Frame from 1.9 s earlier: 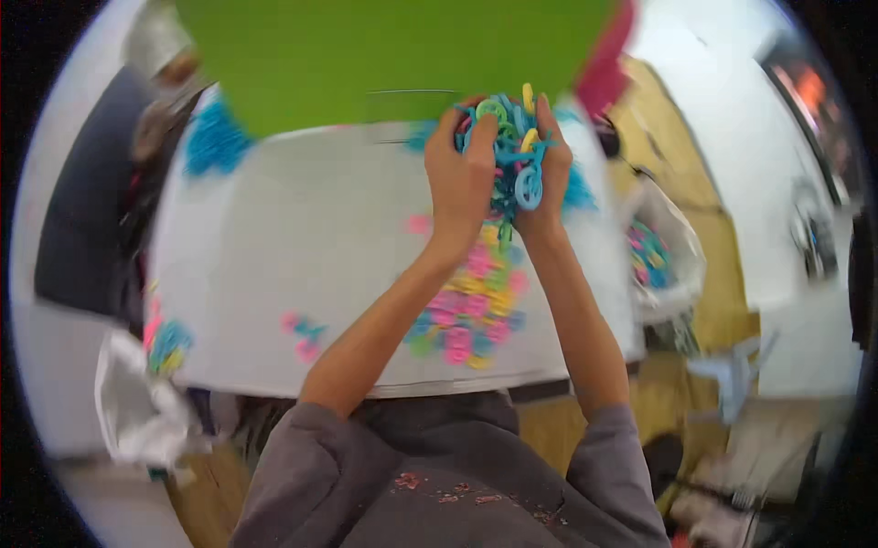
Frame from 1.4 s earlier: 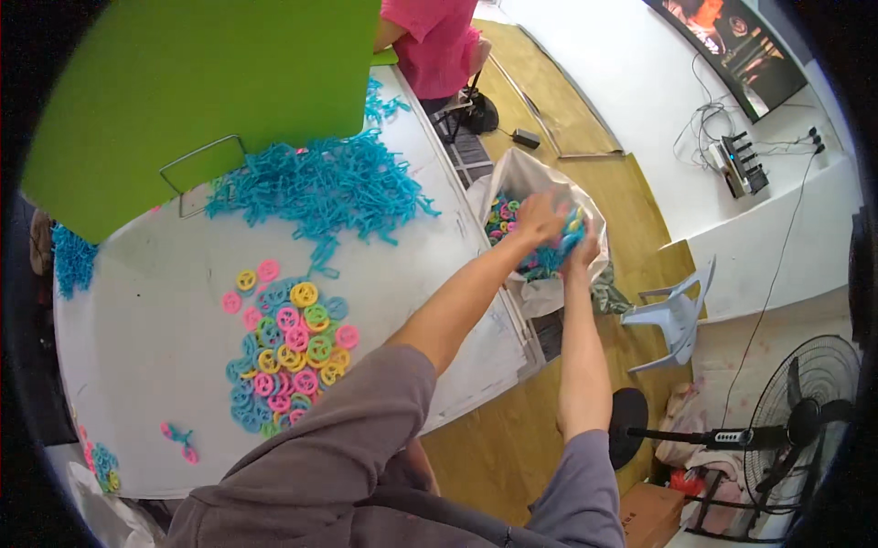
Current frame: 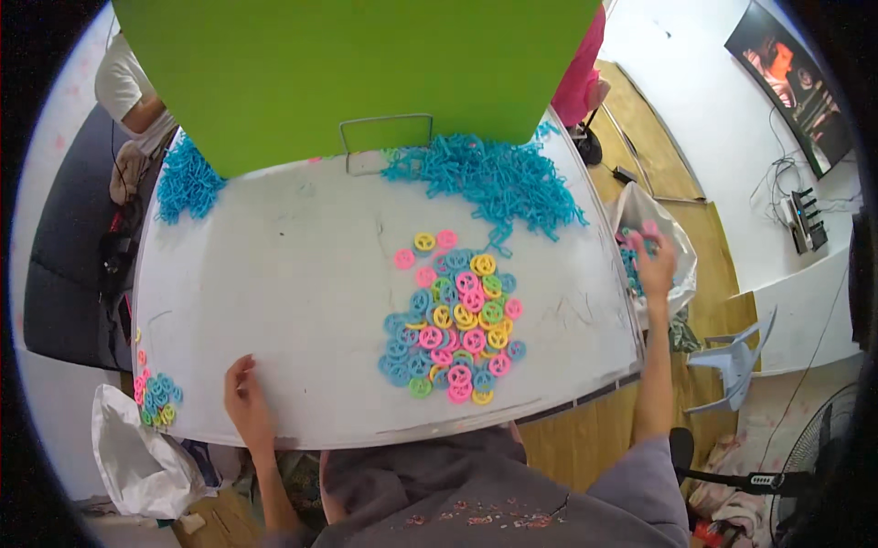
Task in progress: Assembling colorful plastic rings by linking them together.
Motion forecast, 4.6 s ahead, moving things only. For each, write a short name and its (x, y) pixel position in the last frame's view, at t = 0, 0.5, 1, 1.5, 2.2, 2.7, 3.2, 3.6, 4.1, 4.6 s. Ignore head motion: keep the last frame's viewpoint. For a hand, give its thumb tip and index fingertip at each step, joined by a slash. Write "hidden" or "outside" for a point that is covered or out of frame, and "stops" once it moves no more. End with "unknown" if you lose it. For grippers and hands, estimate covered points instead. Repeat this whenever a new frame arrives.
blue plastic bicycle frame: hidden hidden hidden (507, 235) (461, 295) (473, 316) (455, 335) (446, 346) (448, 336) (449, 334)
blue plastic wheel: hidden hidden hidden hidden hidden (402, 310) (411, 335) (407, 341) (420, 340) (426, 341)
left hand: (251, 370)/(248, 357) (424, 187)/(408, 144) (444, 197)/(444, 171) (433, 201)/(431, 186) (427, 291)/(430, 283) (402, 321)/(399, 303) (407, 336)/(405, 330) (404, 340)/(402, 335) (403, 341)/(418, 330) (400, 342)/(419, 320)
right hand: (635, 236)/(644, 232) (566, 191)/(582, 176) (510, 212)/(524, 186) (516, 246)/(519, 230) (452, 303)/(452, 290) (461, 325)/(462, 311) (459, 339)/(452, 329) (448, 351)/(440, 339) (444, 341)/(444, 333) (442, 337)/(435, 329)

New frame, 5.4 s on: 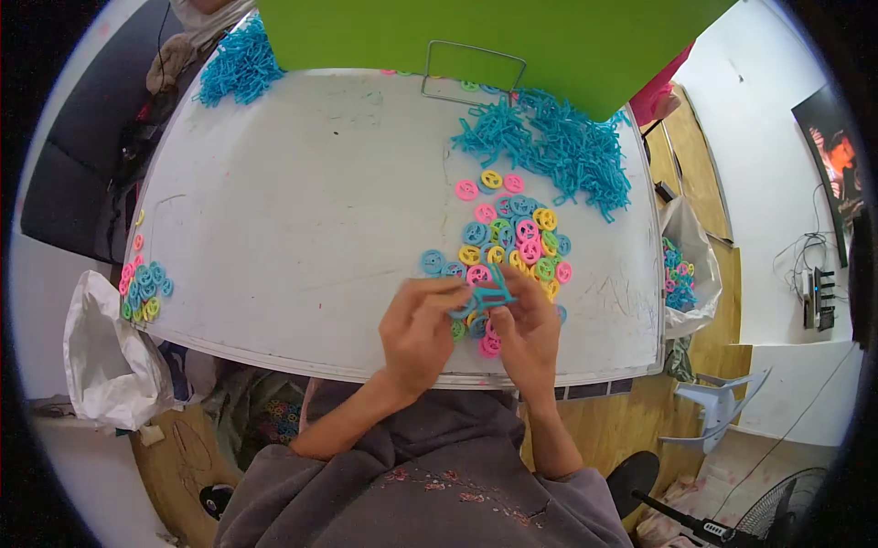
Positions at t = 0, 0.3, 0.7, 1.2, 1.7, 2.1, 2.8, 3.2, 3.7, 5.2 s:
blue plastic bicycle frame: (494, 290) (559, 272) (542, 278) (502, 285) (499, 283) (492, 279) (482, 283) (479, 277) (469, 282) (296, 257)
blue plastic wheel: (461, 304) hidden hidden hidden hidden hidden (481, 317) (461, 304) (469, 314) (276, 260)
blue plastic wheel: hidden hidden (472, 238) (464, 285) (461, 277) (460, 273) (462, 268) (461, 271) (461, 268) (303, 284)
left hand: (447, 300)/(461, 285) (471, 264)/(475, 240) (475, 239)/(469, 229) (464, 279)/(460, 280) (454, 271)/(455, 269) (452, 272)/(453, 269) (455, 266)/(457, 264) (457, 263)/(463, 255) (456, 260)/(457, 258) (275, 254)/(278, 241)
right hand: (495, 301)/(506, 265) (560, 273)/(560, 252) (531, 276)/(533, 259) (488, 292)/(497, 262) (482, 287)/(486, 276) (479, 281)/(485, 267) (484, 272)/(477, 269) (487, 279)/(491, 265) (481, 273)/(480, 271) (525, 170)/(535, 147)

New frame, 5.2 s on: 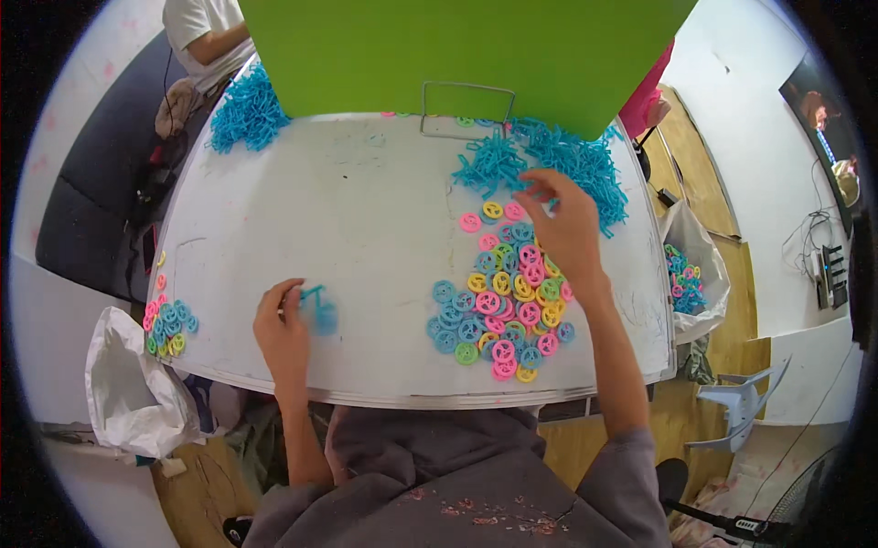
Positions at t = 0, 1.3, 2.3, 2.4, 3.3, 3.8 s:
blue plastic bicycle frame: hidden (509, 175) (475, 238) (474, 239) (473, 241) (463, 253)
left hand: (296, 292)/(298, 280) (452, 236)/(430, 190) (476, 263)/(472, 214) (485, 272)/(474, 210) (473, 265)/(456, 217) (435, 249)/(447, 223)
right hand: (520, 199)/(527, 176) (514, 171)/(512, 162) (486, 234)/(478, 232) (487, 234)/(476, 231) (483, 243)/(478, 243) (470, 255)/(458, 258)

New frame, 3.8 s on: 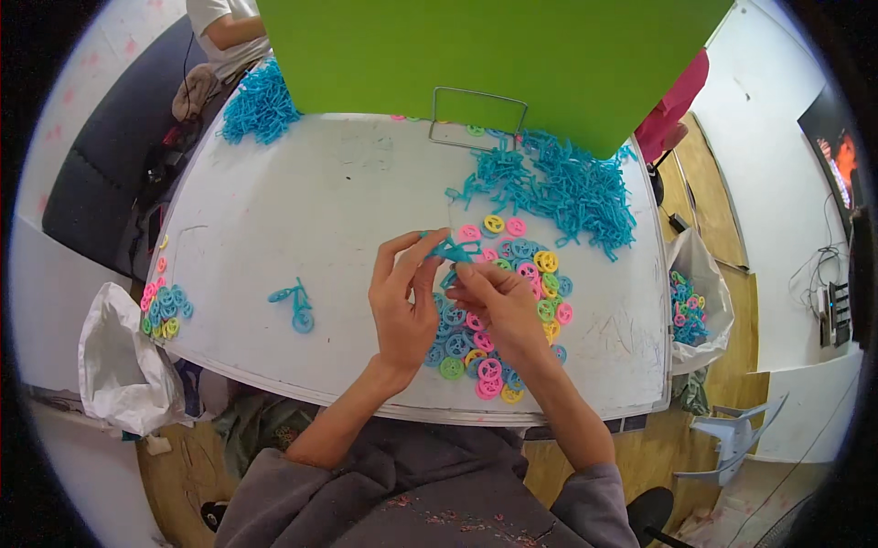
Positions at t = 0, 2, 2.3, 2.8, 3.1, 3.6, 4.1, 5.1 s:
blue plastic bicycle frame: (457, 266) (462, 280) (484, 281) (477, 274) (498, 254) (477, 273) (464, 287) (459, 291)
blue plastic bicycle frame: (454, 251) (455, 260) (474, 269) (438, 233) stops
blue plastic wheel: hidden hidden hidden hidden hidden (427, 270) (433, 281) (440, 282)
left hand: (428, 259)/(442, 234) (432, 255)/(442, 240) (451, 272)/(461, 255) (427, 213)/(431, 200) (431, 245)/(428, 228) (426, 273)/(421, 263) (429, 279)/(429, 273) (434, 278)/(427, 275)
right hand: (464, 268)/(453, 269) (473, 283)/(459, 275) (474, 288)/(464, 279) (485, 279)/(472, 265) (501, 259)/(500, 245) (484, 281)/(484, 260) (487, 286)/(465, 278) (487, 296)/(464, 285)

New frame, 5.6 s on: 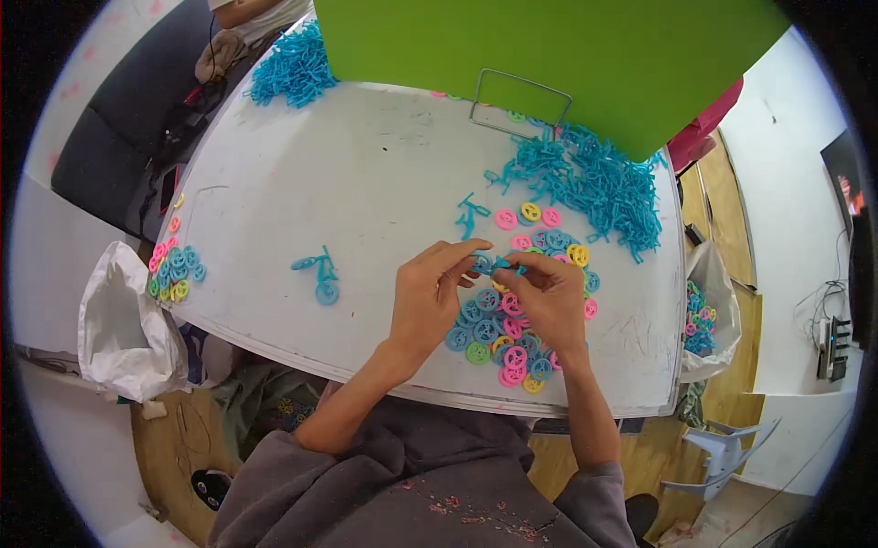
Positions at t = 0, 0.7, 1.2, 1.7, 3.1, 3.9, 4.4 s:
blue plastic bicycle frame: (503, 266) (494, 268) (493, 253) (550, 236) (507, 261) (504, 258) (501, 276)
blue plastic wheel: (481, 264) (476, 268) (465, 261) (538, 248) hidden hidden (500, 304)
left hand: (465, 259)/(485, 245) (455, 273)/(482, 242) (461, 270)/(480, 245) (488, 298)/(481, 270) (480, 259)/(481, 245) (475, 253)/(482, 235) (479, 252)/(486, 236)
right hand: (503, 276)/(504, 264) (491, 270)/(486, 270) (504, 254)/(510, 229) (557, 234)/(546, 224) (497, 271)/(500, 256) (504, 269)/(510, 244) (504, 263)/(503, 256)

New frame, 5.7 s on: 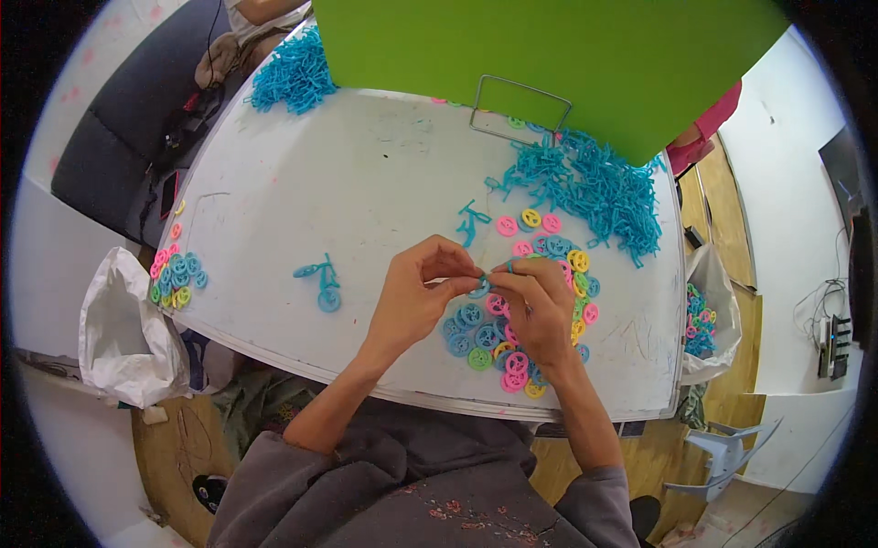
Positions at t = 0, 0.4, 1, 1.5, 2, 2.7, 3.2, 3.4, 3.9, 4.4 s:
blue plastic bicycle frame: (497, 274) (488, 279) (410, 241) (354, 241) (342, 239) stops
blue plastic bicycle frame: (472, 221) (472, 221) (472, 221) (476, 213) (532, 260) (502, 294) (502, 296) (502, 292) (503, 286) (502, 279)
blue plastic wheel: hidden hidden (384, 245) (352, 239) (322, 233) stops
blue plastic wheel: (477, 285) (472, 290) (429, 257) (342, 258) stops
blue plastic wheel: hidden hidden hidden hidden (470, 301) (468, 282) stops
left hand: (474, 283)/(470, 265) (462, 283)/(466, 267) (393, 252)/(402, 230) (359, 248)/(365, 223) (476, 305)/(473, 283) (472, 282)/(468, 279) (463, 281)/(461, 273) (464, 279)/(460, 271) (465, 274)/(462, 270) (457, 271)/(472, 264)
right hand: (502, 287)/(498, 276) (496, 290)/(488, 277) (502, 279)/(502, 257) (463, 218)/(480, 202) (522, 266)/(524, 248) (503, 303)/(500, 291) (499, 303)/(497, 292) (495, 300)/(496, 293) (493, 292)/(492, 286) (488, 288)/(492, 286)

